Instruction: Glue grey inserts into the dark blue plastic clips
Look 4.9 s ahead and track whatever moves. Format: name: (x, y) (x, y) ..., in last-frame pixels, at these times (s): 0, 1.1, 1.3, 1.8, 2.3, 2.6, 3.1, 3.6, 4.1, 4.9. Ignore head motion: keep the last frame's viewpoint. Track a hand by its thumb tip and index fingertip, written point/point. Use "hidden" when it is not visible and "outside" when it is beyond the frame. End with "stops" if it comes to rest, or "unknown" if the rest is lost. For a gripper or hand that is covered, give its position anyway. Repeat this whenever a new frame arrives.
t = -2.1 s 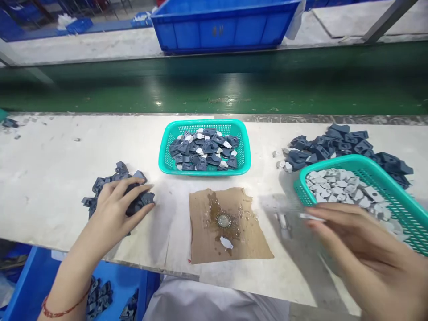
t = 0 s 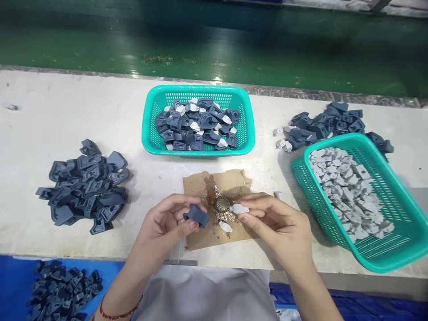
dark blue plastic clip: (197, 215) (211, 220) (214, 220) (217, 230) (224, 235) (242, 208) hidden hidden hidden hidden
small grey insert: (239, 209) (229, 223) (236, 218) (237, 230) (244, 235) (266, 204) hidden hidden hidden hidden
dark blue plastic clip: hidden hidden hidden hidden hidden hidden hidden (111, 165) (114, 161) (177, 206)
small grey insert: hidden hidden hidden hidden hidden hidden hidden (339, 189) (239, 194) (223, 206)
left hand: (203, 215)/(199, 203) (223, 219)/(218, 214) (223, 224)/(222, 211) (223, 234)/(230, 231) (231, 242)/(234, 246) (246, 208)/(254, 198) (145, 151)/(136, 125) (121, 164)/(122, 153) (125, 160)/(125, 151) (178, 206)/(179, 195)
right hand: (238, 213)/(240, 209) (234, 225)/(233, 227) (234, 223)/(239, 222) (240, 226)/(241, 244) (246, 236)/(244, 252) (329, 207)/(310, 213) (339, 185)/(328, 179) (328, 178)/(317, 186) (240, 189)/(238, 196) (231, 205)/(230, 216)

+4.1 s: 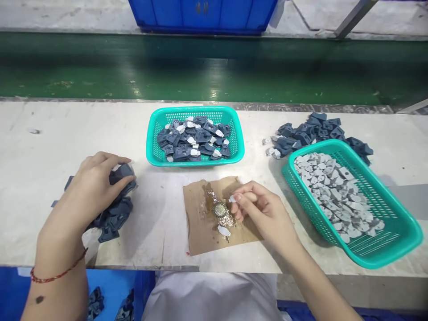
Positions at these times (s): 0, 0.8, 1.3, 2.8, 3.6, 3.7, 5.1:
dark blue plastic clip: (122, 174) (178, 210) (198, 217) (212, 221) (221, 224) (222, 222) hidden
small grey insert: (233, 198) (221, 211) (234, 206) (224, 214) (233, 222) (234, 220) hidden
left hand: (132, 173)/(131, 165) (178, 210)/(180, 200) (203, 221)/(199, 216) (219, 225)/(215, 221) (229, 227)/(227, 238) (230, 225)/(230, 234) (135, 225)/(136, 205)
right hand: (233, 194)/(233, 200) (227, 210)/(227, 220) (236, 200)/(238, 211) (225, 207)/(232, 224) (236, 213)/(240, 236) (236, 212)/(240, 235) unknown

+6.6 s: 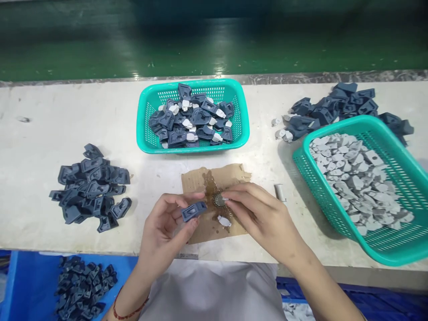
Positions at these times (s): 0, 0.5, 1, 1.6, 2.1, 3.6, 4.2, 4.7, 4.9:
dark blue plastic clip: (194, 210) (193, 211) (199, 220) (202, 219) (206, 226) hidden hidden hidden hidden
small grey insert: (224, 199) (228, 200) (222, 211) (214, 212) (223, 221) hidden hidden hidden hidden
dark blue plastic clip: hidden hidden hidden hidden hidden (117, 178) (125, 175) (178, 202) (194, 203)
small grey insert: hidden hidden hidden hidden hidden (371, 181) (250, 191) (227, 203) (226, 202)
left hand: (196, 215)/(188, 210) (198, 216)/(202, 206) (204, 220)/(210, 212) (205, 221)/(213, 213) (214, 230)/(218, 235) (123, 185)/(120, 170) (132, 175)/(133, 165) (176, 197)/(189, 195) (203, 209)/(206, 197)
right hand: (231, 202)/(222, 198) (230, 203)/(225, 202) (222, 203)/(230, 216) (214, 206)/(220, 220) (222, 220)/(227, 237) (364, 193)/(363, 178) (253, 190)/(252, 188) (230, 206)/(226, 209) (231, 205)/(226, 207)

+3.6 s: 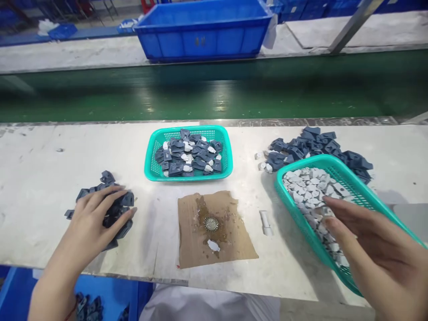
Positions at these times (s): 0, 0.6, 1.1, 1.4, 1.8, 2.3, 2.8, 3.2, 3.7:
dark blue plastic clip: (126, 200) (132, 197) (173, 223) (186, 225) (196, 227) (187, 227) (185, 226) (189, 235) (189, 235)
small grey insert: (327, 211) (232, 216) (215, 226) (214, 225) (222, 224) (226, 223) (229, 222) (208, 230) (201, 231)
left hand: (129, 206)/(128, 193) (138, 198)/(140, 189) (171, 218)/(182, 217) (193, 231)/(197, 220) (202, 234)/(200, 221) (192, 231)/(195, 218) (193, 230)/(184, 225) (198, 241)/(188, 235) (199, 241)/(190, 235)
right hand: (322, 221)/(323, 208) (234, 215)/(234, 213) (218, 229)/(213, 232) (219, 228)/(214, 230) (222, 225)/(224, 226) (229, 224)/(232, 222) (231, 222)/(236, 222) (210, 227)/(217, 233) (203, 230)/(204, 237)

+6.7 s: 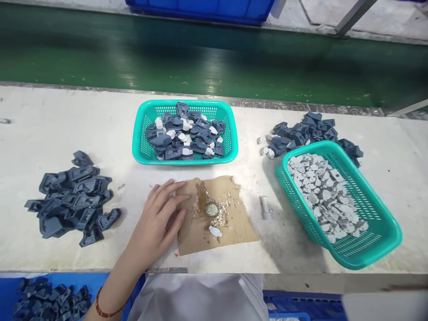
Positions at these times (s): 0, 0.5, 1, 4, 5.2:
dark blue plastic clip: hidden hidden hidden (166, 207) (197, 216)
white glue bottle with blue nozzle: hidden (278, 257) (276, 256) (413, 198) (413, 198)
left hand: (179, 211)/(190, 199) (179, 210)/(190, 200) (180, 211)/(190, 200) (169, 211)/(170, 200) (199, 221)/(208, 204)

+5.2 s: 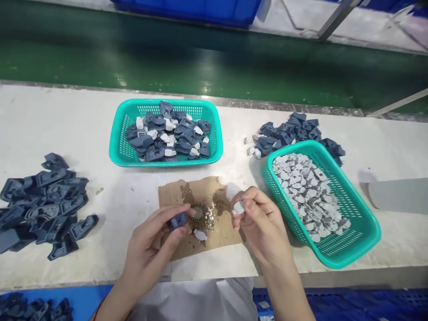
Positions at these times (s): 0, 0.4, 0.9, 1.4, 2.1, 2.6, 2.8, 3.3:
dark blue plastic clip: (177, 221) (181, 221) (179, 220) (185, 225) (185, 225) (184, 229) (185, 229) (156, 205)
small grey insert: (239, 207) (222, 210) (203, 212) (207, 214) (195, 219) (196, 223) (197, 225) (177, 197)
left hand: (181, 227)/(189, 209) (184, 230)/(190, 211) (186, 230)/(184, 208) (191, 232)/(192, 218) (192, 228)/(193, 219) (191, 230)/(193, 227) (192, 231)/(193, 229) (167, 205)/(172, 193)
right hand: (244, 199)/(242, 204) (224, 206)/(227, 211) (206, 214)/(208, 226) (211, 208)/(217, 220) (196, 213)/(203, 228) (196, 218)/(203, 237) (194, 222)/(200, 240) (217, 220)/(208, 221)

